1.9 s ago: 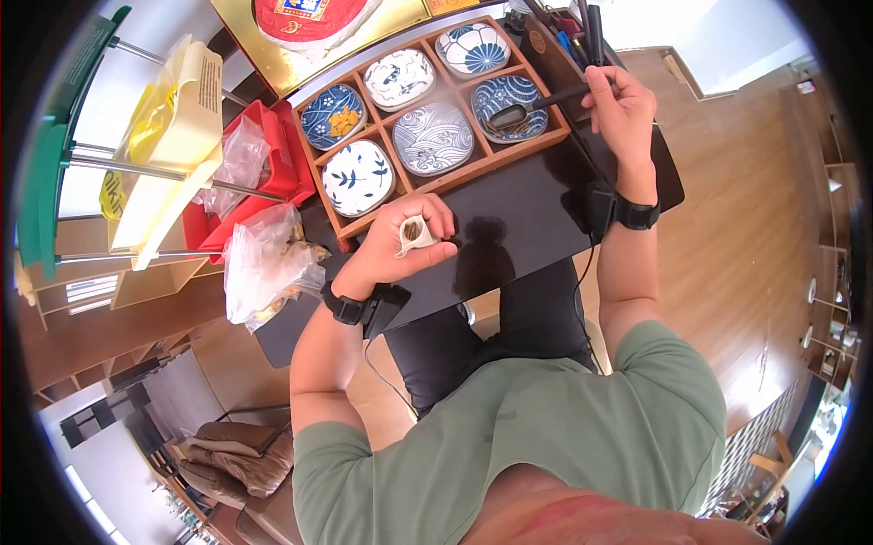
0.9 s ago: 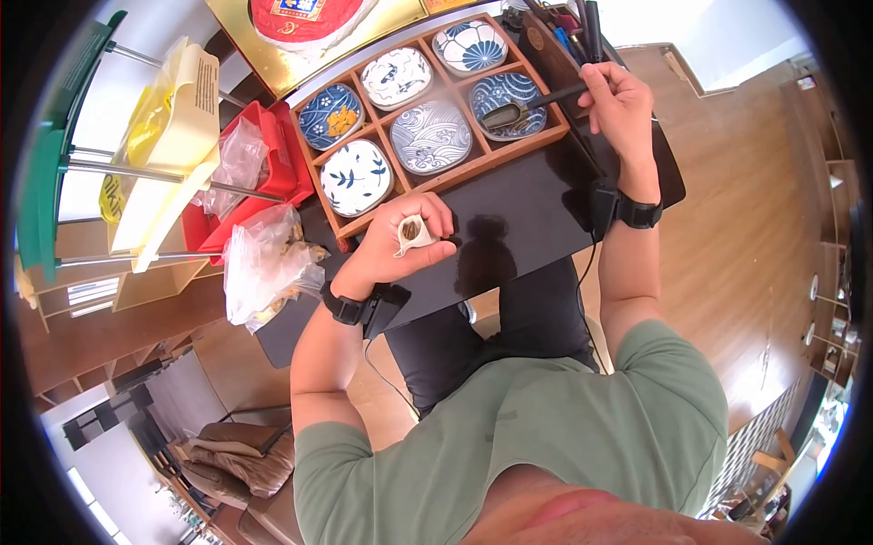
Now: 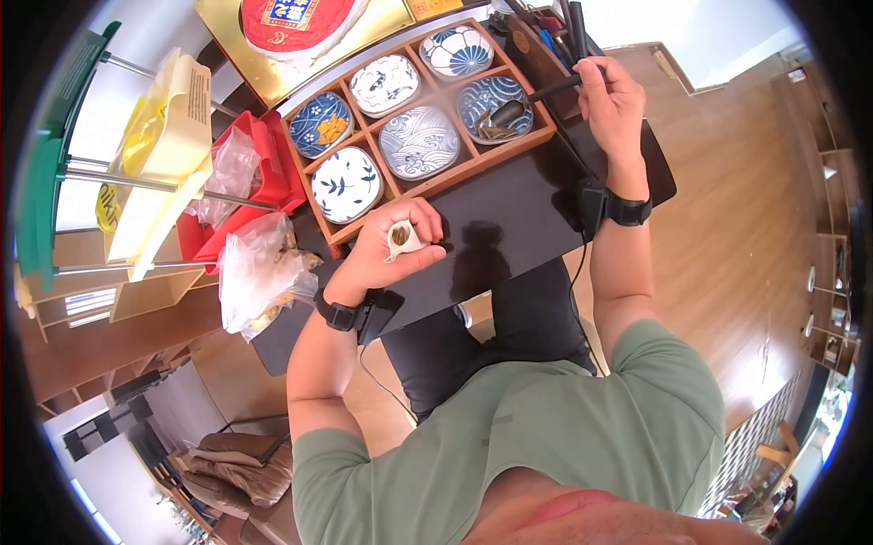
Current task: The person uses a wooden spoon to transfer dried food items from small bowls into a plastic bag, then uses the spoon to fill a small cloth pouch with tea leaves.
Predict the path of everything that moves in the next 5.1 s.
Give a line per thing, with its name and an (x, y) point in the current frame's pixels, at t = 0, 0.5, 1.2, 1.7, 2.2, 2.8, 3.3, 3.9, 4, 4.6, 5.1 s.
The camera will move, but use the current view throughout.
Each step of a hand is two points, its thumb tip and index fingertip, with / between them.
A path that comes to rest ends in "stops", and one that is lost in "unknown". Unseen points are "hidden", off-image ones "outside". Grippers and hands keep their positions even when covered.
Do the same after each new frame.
dark wooden tea spoon: (540, 94) (535, 102) (529, 96) (526, 96) (533, 106) (534, 99) (473, 125) (454, 174) (452, 177) (529, 74) (529, 81)
right hand: (581, 62)/(574, 69) (576, 63)/(569, 73) (567, 66)/(564, 71) (565, 69)/(563, 75) (573, 69)/(568, 80) (582, 62)/(576, 77) (519, 51)/(511, 72) (501, 118)/(494, 123) (514, 126)/(504, 129) (576, 30)/(565, 37) (562, 35)/(560, 40)

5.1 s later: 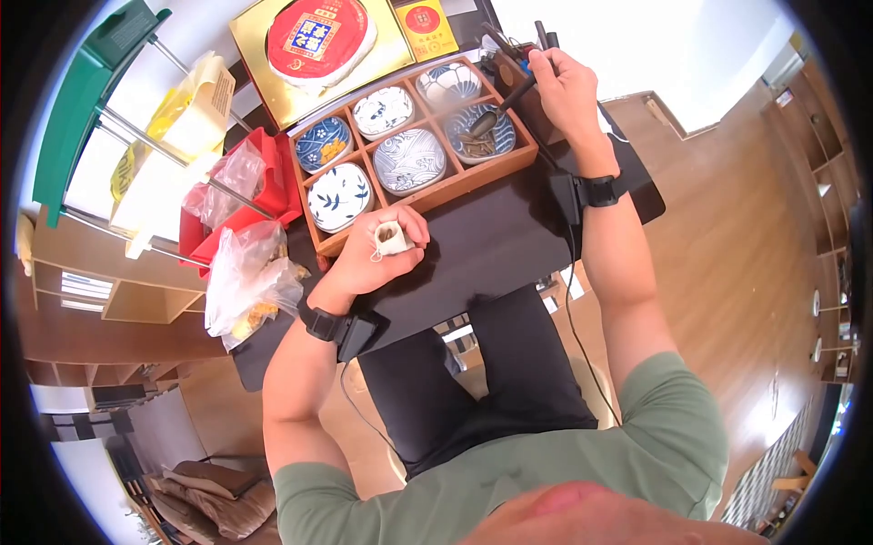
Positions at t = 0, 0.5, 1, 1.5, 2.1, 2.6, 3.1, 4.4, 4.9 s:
right hand: (534, 54)/(535, 63) (527, 57)/(531, 65) (531, 55)/(531, 63) (534, 56)/(536, 66) (531, 70)/(538, 80) (525, 70)/(534, 73) (518, 67)/(531, 64) (520, 66)/(530, 60) (533, 71)/(541, 75)

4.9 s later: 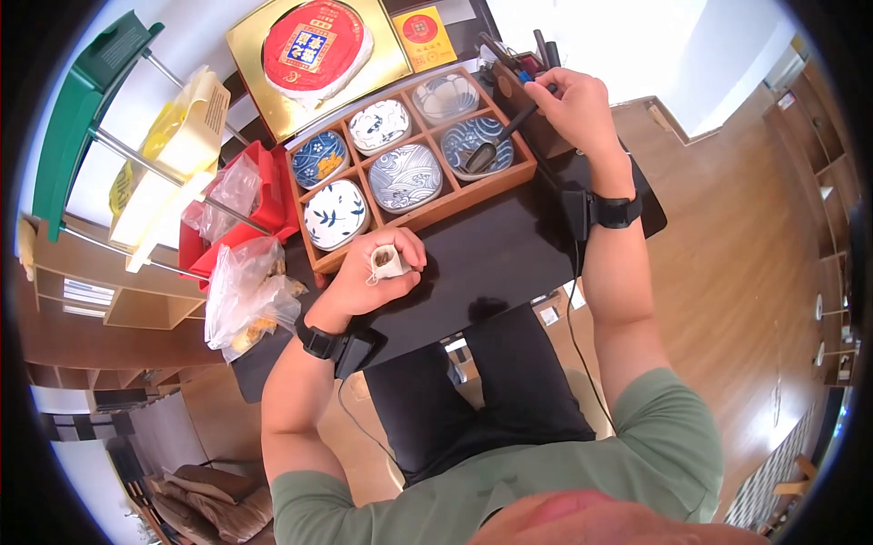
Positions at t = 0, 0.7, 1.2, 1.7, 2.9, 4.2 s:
dark wooden tea spoon: (507, 131) (509, 138) (510, 142) (510, 144) (510, 137) (434, 199)
right hand: (531, 84)/(539, 88) (535, 107)/(545, 117) (537, 109)/(548, 123) (539, 104)/(546, 119) (539, 111)/(545, 119) (470, 145)/(469, 150)

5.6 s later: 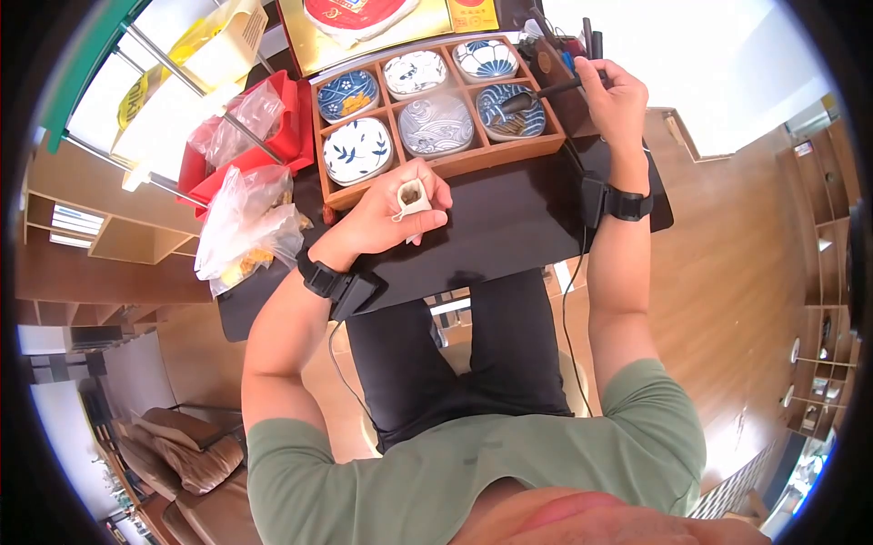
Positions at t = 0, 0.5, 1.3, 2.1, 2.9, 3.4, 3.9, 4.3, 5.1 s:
dark wooden tea spoon: (548, 91) (541, 105) (541, 109) (562, 91) (547, 115) (550, 115) (546, 102) (486, 136) (549, 71)
right hand: (578, 61)/(582, 67) (575, 68)/(578, 76) (577, 70)/(576, 86) (585, 71)/(589, 71) (584, 83)/(586, 96) (584, 82)/(584, 99) (587, 71)/(583, 88) (540, 78)/(535, 96) (613, 56)/(600, 62)

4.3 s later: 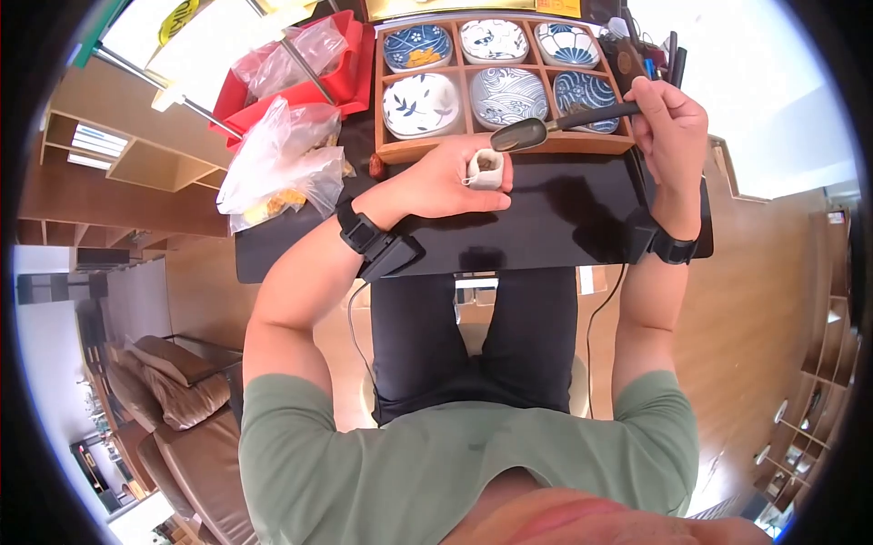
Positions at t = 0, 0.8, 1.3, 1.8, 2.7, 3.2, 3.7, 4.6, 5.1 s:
dark wooden tea spoon: (570, 121) (642, 75) (643, 98) (630, 99) (623, 105) stops
right hand: (638, 79)/(627, 95) (707, 80)/(693, 81) (681, 69)/(677, 76) (670, 68)/(667, 79) (667, 71)/(664, 84) (665, 72)/(663, 82) stops

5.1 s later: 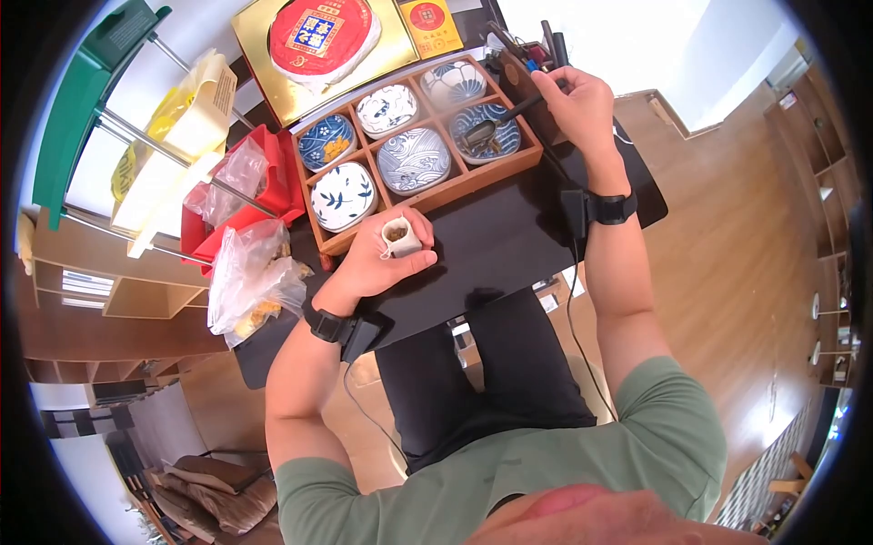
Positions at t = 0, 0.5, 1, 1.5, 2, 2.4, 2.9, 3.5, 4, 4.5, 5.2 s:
dark wooden tea spoon: (511, 114) (511, 112) (510, 117) (516, 128) (518, 129) (518, 117) (526, 101) (517, 122) (522, 98) (513, 122) (519, 133)
right hand: (535, 75)/(545, 83) (535, 74)/(544, 80) (537, 78)/(545, 86) (546, 98)/(553, 109) (547, 100)/(554, 114) (542, 87)/(546, 97) (546, 76)/(551, 78) (543, 87)/(549, 92) (552, 79)/(552, 79) (545, 94)/(550, 95) (547, 98)/(555, 117)

